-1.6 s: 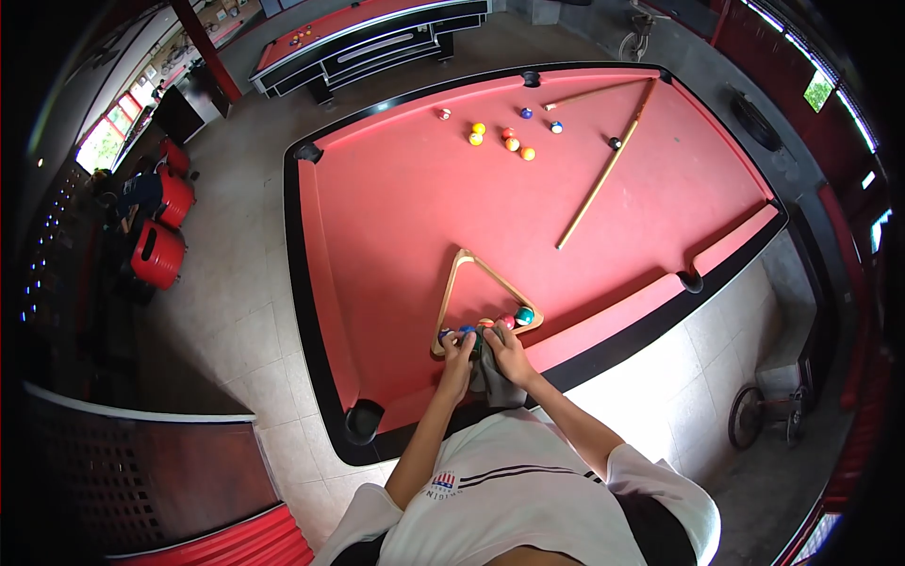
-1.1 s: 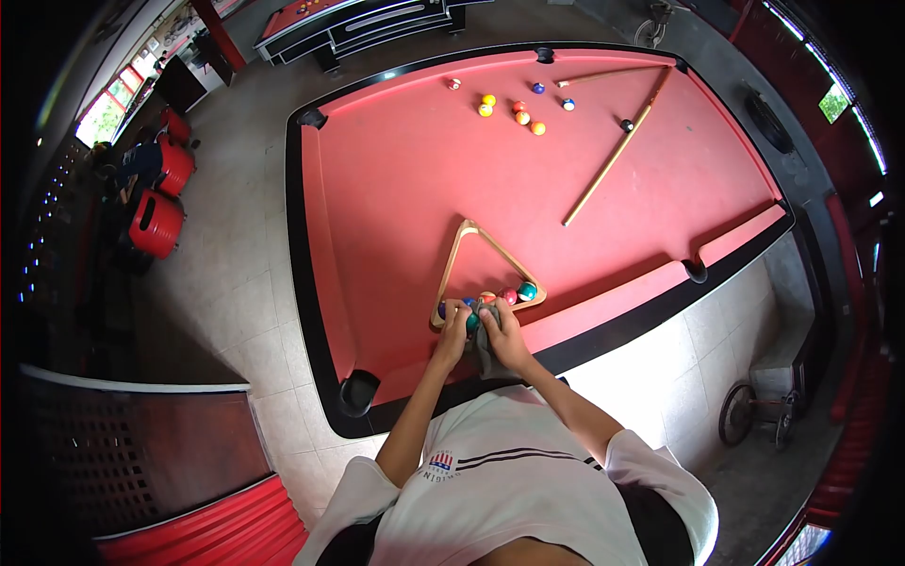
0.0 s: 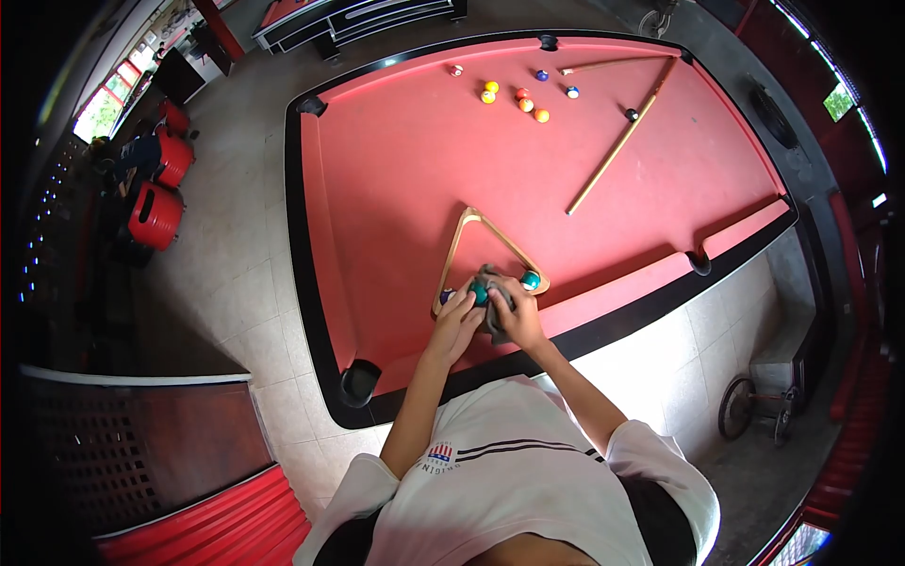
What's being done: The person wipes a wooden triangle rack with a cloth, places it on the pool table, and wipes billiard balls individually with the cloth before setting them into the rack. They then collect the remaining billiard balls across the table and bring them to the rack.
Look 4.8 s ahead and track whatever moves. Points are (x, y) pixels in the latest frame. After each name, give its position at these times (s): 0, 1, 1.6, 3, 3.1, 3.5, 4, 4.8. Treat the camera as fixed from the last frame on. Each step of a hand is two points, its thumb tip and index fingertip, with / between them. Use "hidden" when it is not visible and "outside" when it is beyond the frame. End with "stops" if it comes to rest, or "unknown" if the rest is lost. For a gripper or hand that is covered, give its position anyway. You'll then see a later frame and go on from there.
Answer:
gray cloth: (496, 306) (504, 313) (531, 312) (595, 256) (594, 254) (589, 265) (587, 268) (602, 257)
solid green billiard ball: (479, 291) (482, 303) (456, 268) hidden hidden hidden hidden (454, 280)
solid orange billiard ball: (542, 115) (542, 115) (542, 115) (542, 115) (542, 115) (542, 115) (542, 115) (559, 212)
left hand: (472, 292)/(479, 277) (477, 296)/(488, 289) (469, 269)/(457, 262) (524, 172)/(524, 169) (524, 157)/(522, 151) (530, 112)/(536, 95) (546, 122)/(540, 100) (565, 219)/(557, 201)
right hand: (491, 295)/(489, 280) (495, 296)/(488, 285) (540, 289)/(534, 284) (607, 247)/(594, 236) (598, 250)/(593, 240) (598, 259)/(590, 255) (594, 260)/(586, 258) (615, 244)/(607, 243)

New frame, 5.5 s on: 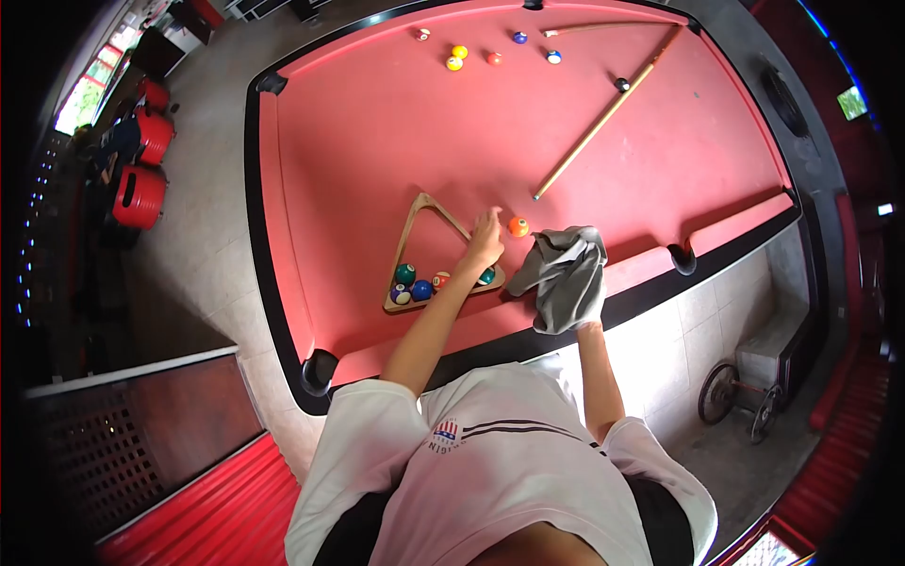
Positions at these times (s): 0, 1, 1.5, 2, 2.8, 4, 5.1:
gray cloth: (564, 277) (490, 301) (491, 301) (493, 303) (486, 274) (467, 309) (460, 310)
orange striped billiard ball: hidden (499, 298) (502, 298) (503, 300) hidden (467, 302) (459, 313)
left hand: (500, 235)/(502, 210) outside/(353, 564) outside outside (412, 384)/(425, 407) (459, 319)/(456, 301) (458, 318)/(457, 300)
right hand: (566, 269)/(576, 257) (512, 283)/(490, 287) (512, 283)/(494, 283) (515, 286)/(497, 284) (513, 289)/(489, 290) (482, 285)/(462, 292) (473, 288)/(455, 299)

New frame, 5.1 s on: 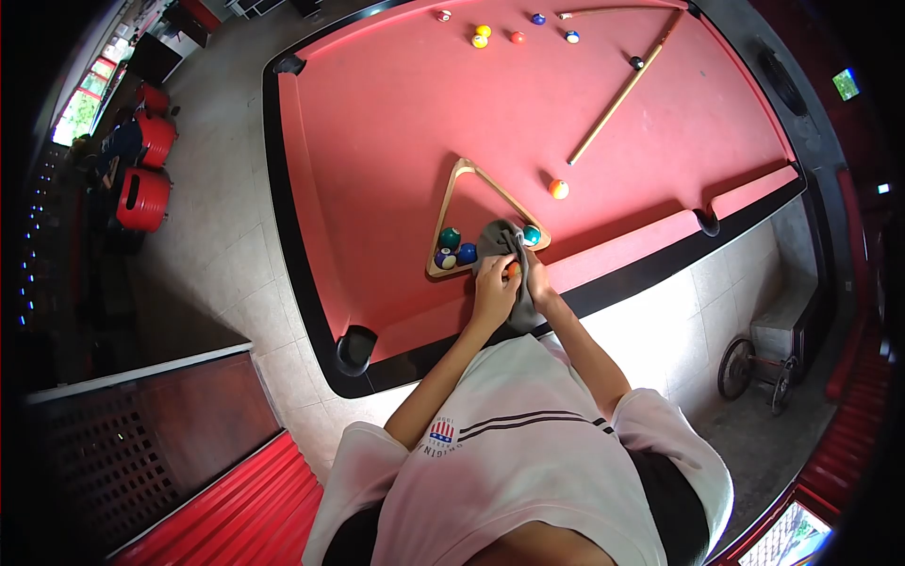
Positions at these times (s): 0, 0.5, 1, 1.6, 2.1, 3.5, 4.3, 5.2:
gray cloth: (512, 269) (513, 267) (512, 269) (530, 263) (599, 270) (613, 246) stops
orange striped billiard ball: (513, 270) (510, 272) (513, 273) (519, 259) (470, 233) stops
solid yellow billiard ball: (484, 31) (484, 31) (484, 31) (484, 31) (484, 31) (484, 31) (484, 31) (517, 80)
solid red billiard ball: (518, 37) (518, 37) (518, 37) (518, 37) (518, 37) (518, 37) (518, 37) (545, 94)
maroon striped billiard ball: (444, 16) (444, 16) (444, 16) (444, 16) (444, 16) (444, 16) (445, 14) (526, 73)
solid purple billiard ball: (539, 18) (539, 18) (539, 18) (539, 18) (539, 18) (539, 18) (553, 38) (547, 130)
blue striped billiard ball: (571, 37) (571, 37) (571, 37) (571, 37) (571, 37) (571, 37) hidden (587, 75)
left hand: (516, 274)/(514, 255) (516, 279)/(513, 258) (517, 279)/(513, 263) (525, 267)/(512, 243) (472, 238)/(474, 224) (475, 125)/(471, 127) (460, 13)/(446, 5) (555, 90)/(549, 74)
right hand: (525, 246)/(506, 258) (523, 249)/(500, 262) (521, 254)/(499, 266) (557, 242)/(534, 240) (633, 254)/(612, 233) (623, 108)/(624, 113) (552, 32)/(551, 25) (582, 75)/(581, 62)

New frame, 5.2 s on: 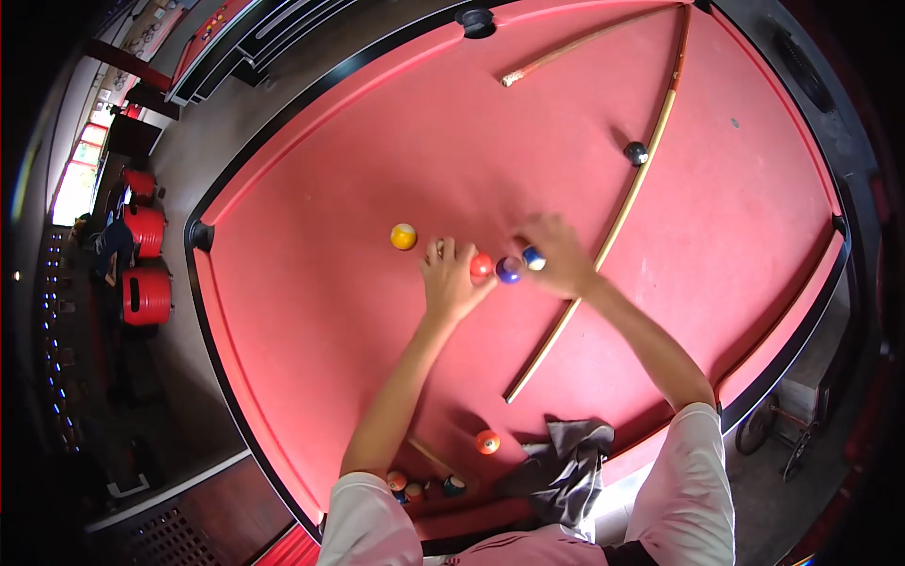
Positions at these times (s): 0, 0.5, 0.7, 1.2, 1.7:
solid yellow billiard ball: (418, 287) (450, 370) (450, 394) hidden hidden
yellow striped billiard ball: (403, 236) (434, 289) (443, 310) (447, 417) (467, 443)
solid red billiard ball: (479, 266) (490, 370) (490, 370) (481, 432) (495, 464)
maroon striped billiard ball: (440, 250) (446, 321) (452, 352) (466, 419) (477, 473)
solid purple billiard ball: (508, 269) (508, 397) stops
blue striped billiard ball: (533, 258) (537, 342) stops
black eight ball: (636, 153) (603, 197) (532, 317) (491, 427) (498, 448)
left hand: (486, 277)/(474, 250) (459, 299)/(448, 267) (470, 334)/(460, 323) (466, 432)/(462, 419) (473, 463)/(474, 445)
right hand: (526, 254)/(525, 222) (587, 208)/(591, 193) (514, 336)/(519, 317) (478, 460)/(473, 441) (563, 466)/(576, 445)

